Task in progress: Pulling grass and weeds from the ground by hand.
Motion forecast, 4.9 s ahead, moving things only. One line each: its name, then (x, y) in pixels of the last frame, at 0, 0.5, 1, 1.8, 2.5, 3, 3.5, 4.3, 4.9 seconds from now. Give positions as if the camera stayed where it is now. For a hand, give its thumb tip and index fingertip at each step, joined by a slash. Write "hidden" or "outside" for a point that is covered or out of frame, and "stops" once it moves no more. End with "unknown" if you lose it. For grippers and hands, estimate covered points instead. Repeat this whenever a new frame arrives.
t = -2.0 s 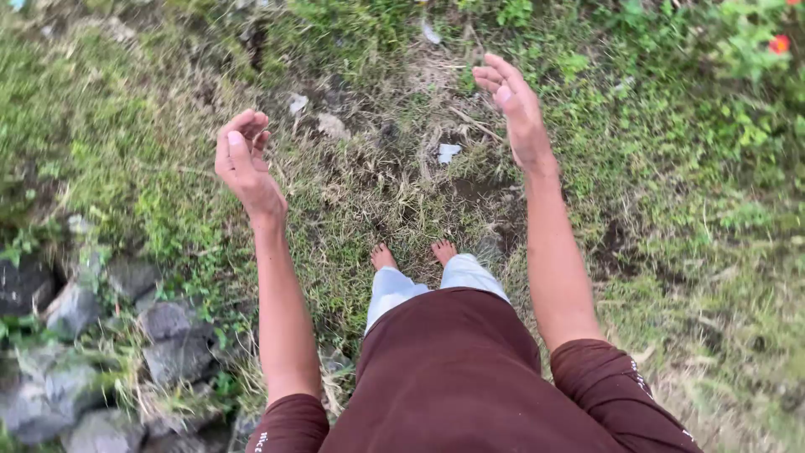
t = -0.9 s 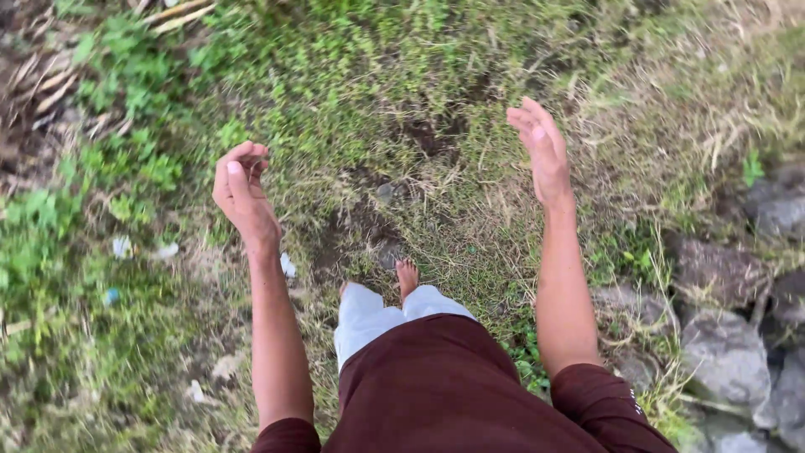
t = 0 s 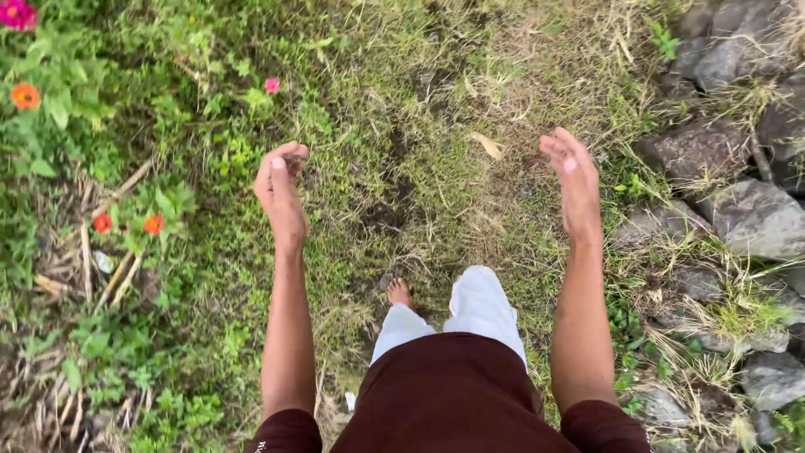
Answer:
left hand: (276, 159)/(293, 144) (423, 22)/(437, 15) outside outside outside outside outside outside outside
right hand: (567, 153)/(559, 128) (689, 56)/(674, 38) outside outside outside outside outside outside outside

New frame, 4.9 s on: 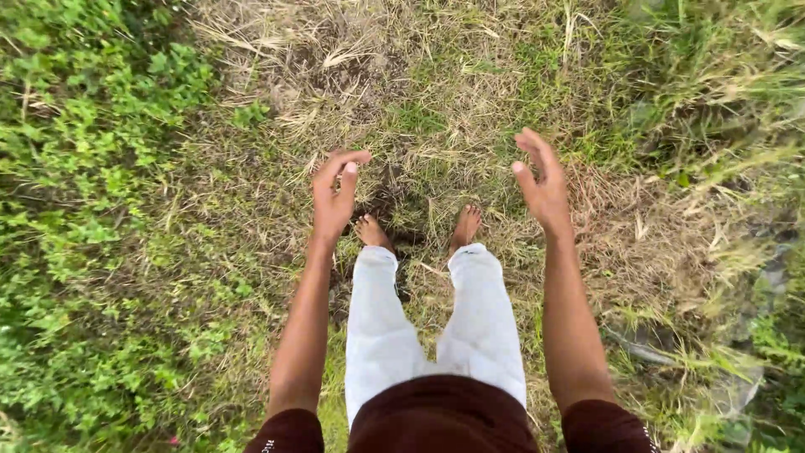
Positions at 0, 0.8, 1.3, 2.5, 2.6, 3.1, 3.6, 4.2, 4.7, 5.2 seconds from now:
bunch of long green grass: (415, 121) (415, 121) (396, 123) (417, 121) (420, 124) (441, 135) (456, 130) (433, 130) (444, 125) (456, 123)
small tuft of yellowish grass: hidden hidden (389, 118) (398, 134) (399, 134) (415, 131) (417, 136) stops
left hand: (352, 166)/(365, 153) (385, 141)/(384, 129) (395, 129)/(396, 121) (398, 139)/(401, 145) (399, 139)/(402, 146) (413, 135)/(417, 137) (414, 141)/(421, 141) (419, 138)/(423, 129) (420, 137)/(420, 128) (423, 141)/(426, 148)
right hand: (515, 165)/(526, 129) (423, 130)/(428, 117) (406, 116)/(402, 109) (422, 118)/(419, 129) (427, 124)/(420, 125) (451, 132)/(447, 144) (458, 128)/(456, 126) (439, 126)/(439, 129) (448, 124)/(442, 129) (461, 120)/(455, 128)

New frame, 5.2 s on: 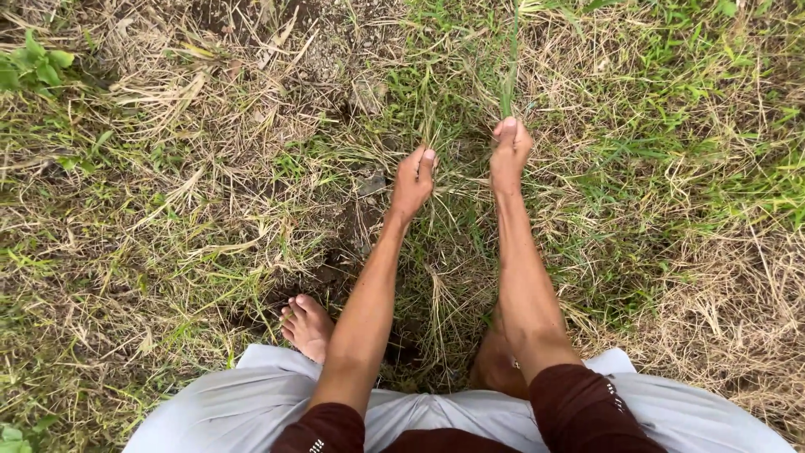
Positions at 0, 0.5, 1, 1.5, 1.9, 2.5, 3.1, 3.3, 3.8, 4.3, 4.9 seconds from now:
bunch of long green grass: (507, 107) (508, 131) (501, 131) (403, 118) (328, 125) (324, 127) (341, 132) (406, 107) (539, 82) (560, 47) outside
small tuft of yellowish grass: (429, 136) (436, 142) (447, 150) (351, 136) (269, 147) (265, 156) (276, 131) (294, 114) (386, 95) (505, 22) outside
left hand: (430, 151)/(435, 167) (437, 151)/(443, 168) (446, 159)/(450, 180) (350, 152)/(365, 156) (272, 162)/(290, 163) (266, 167)/(286, 167) (277, 142)/(302, 151) (293, 130)/(314, 145) (386, 111)/(404, 117) (515, 42)/(518, 49) outside/(509, 3)
right hand: (510, 117)/(496, 132) (511, 144)/(496, 158) (506, 147)/(491, 160) (404, 134)/(395, 143) (331, 138)/(329, 132) (335, 133)/(335, 153) (351, 147)/(349, 168) (421, 128)/(411, 149) (541, 97)/(521, 114) (547, 84)/(526, 77) (573, 5)/(555, 7)

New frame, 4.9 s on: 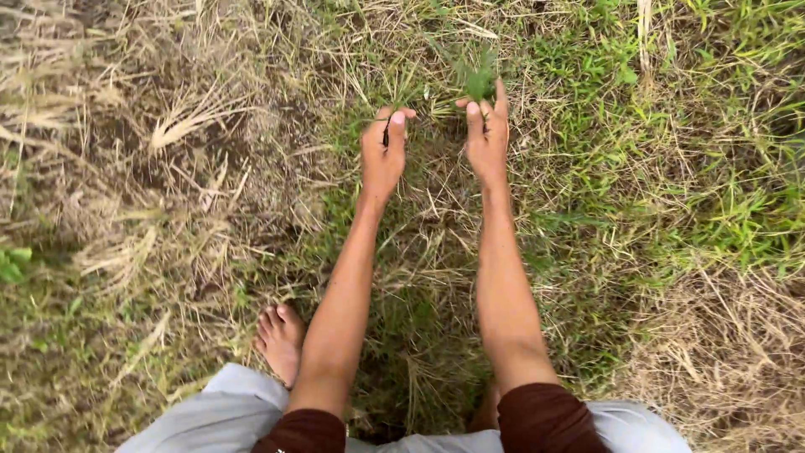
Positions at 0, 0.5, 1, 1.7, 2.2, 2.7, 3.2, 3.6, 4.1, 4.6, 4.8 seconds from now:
bunch of long green grass: (478, 83) (453, 68) (456, 107) (523, 112) (775, 171) hidden hidden hidden hidden hidden hidden
small tuft of yellowish grass: (398, 98) (389, 93) (391, 106) (433, 101) (549, 79) hidden hidden hidden hidden hidden hidden
left hand: (399, 113)/(412, 114) (390, 113)/(405, 114) (390, 122)/(406, 122) (431, 122)/(448, 123) (534, 131)/(561, 148) unknown
right hand: (475, 100)/(462, 99) (447, 84)/(437, 99) (456, 117)/(438, 132) (499, 129)/(498, 122) (714, 220)/(669, 236) unknown

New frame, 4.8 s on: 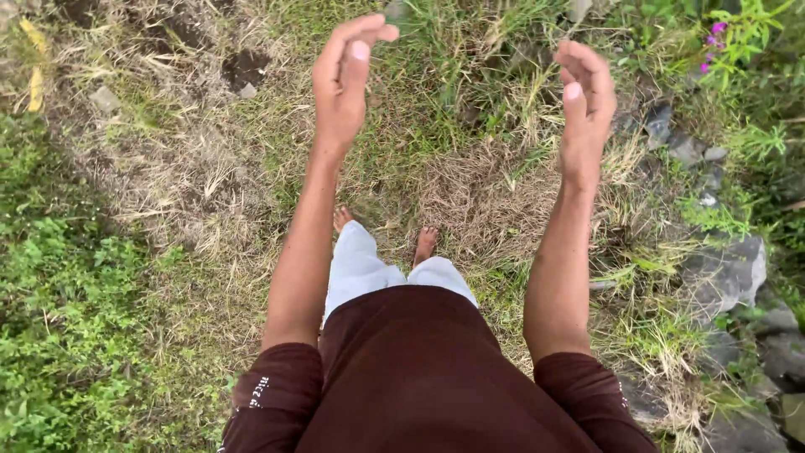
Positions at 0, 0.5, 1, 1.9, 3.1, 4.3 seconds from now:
clump of leafy weeds and dry grass: hidden hidden hidden (357, 101) (358, 105) (333, 85)
left hand: (363, 46)/(382, 20) (194, 47)/(216, 37) (245, 42)/(261, 40) (323, 94)/(325, 85) (324, 98)/(329, 92) (307, 103)/(294, 94)
right hand: (572, 82)/(571, 47) (406, 65)/(425, 32) (402, 54)/(426, 30) (352, 120)/(370, 101) (352, 110)/(353, 112) (333, 91)/(344, 70)

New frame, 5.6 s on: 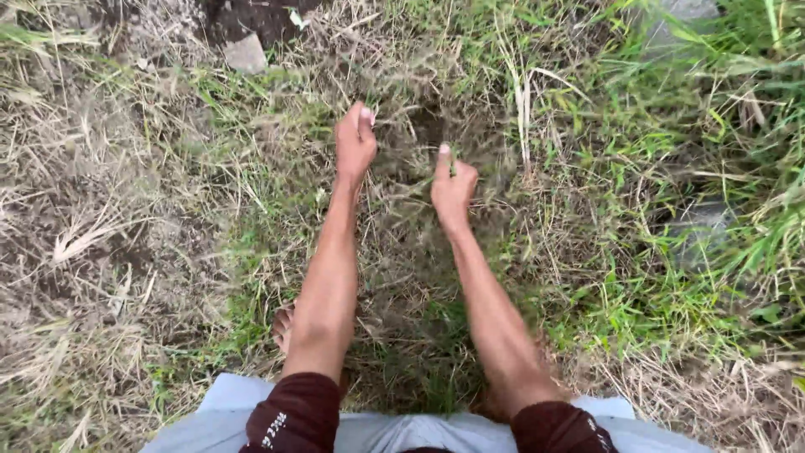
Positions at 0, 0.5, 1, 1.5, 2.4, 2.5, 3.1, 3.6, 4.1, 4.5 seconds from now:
clump of leafy weeds and dry grass: (455, 154) (541, 140) (571, 137) (601, 152) (499, 159) (477, 162) (443, 163) (499, 131) (623, 137) outside
left hand: (363, 112)/(367, 114) (425, 137)/(436, 136) (437, 146)/(447, 151) (442, 154)/(451, 155) (417, 142)/(438, 135) (412, 146)/(428, 132) (403, 157)/(418, 138) (454, 143)/(471, 94) (599, 132)/(593, 88) unknown
right hand: (445, 145)/(441, 180) (532, 122)/(520, 159) (563, 118)/(546, 133) (595, 143)/(609, 140) (497, 151)/(490, 147) (465, 160)/(471, 142) (447, 160)/(442, 176) (497, 111)/(486, 122) (627, 126)/(605, 119) outside

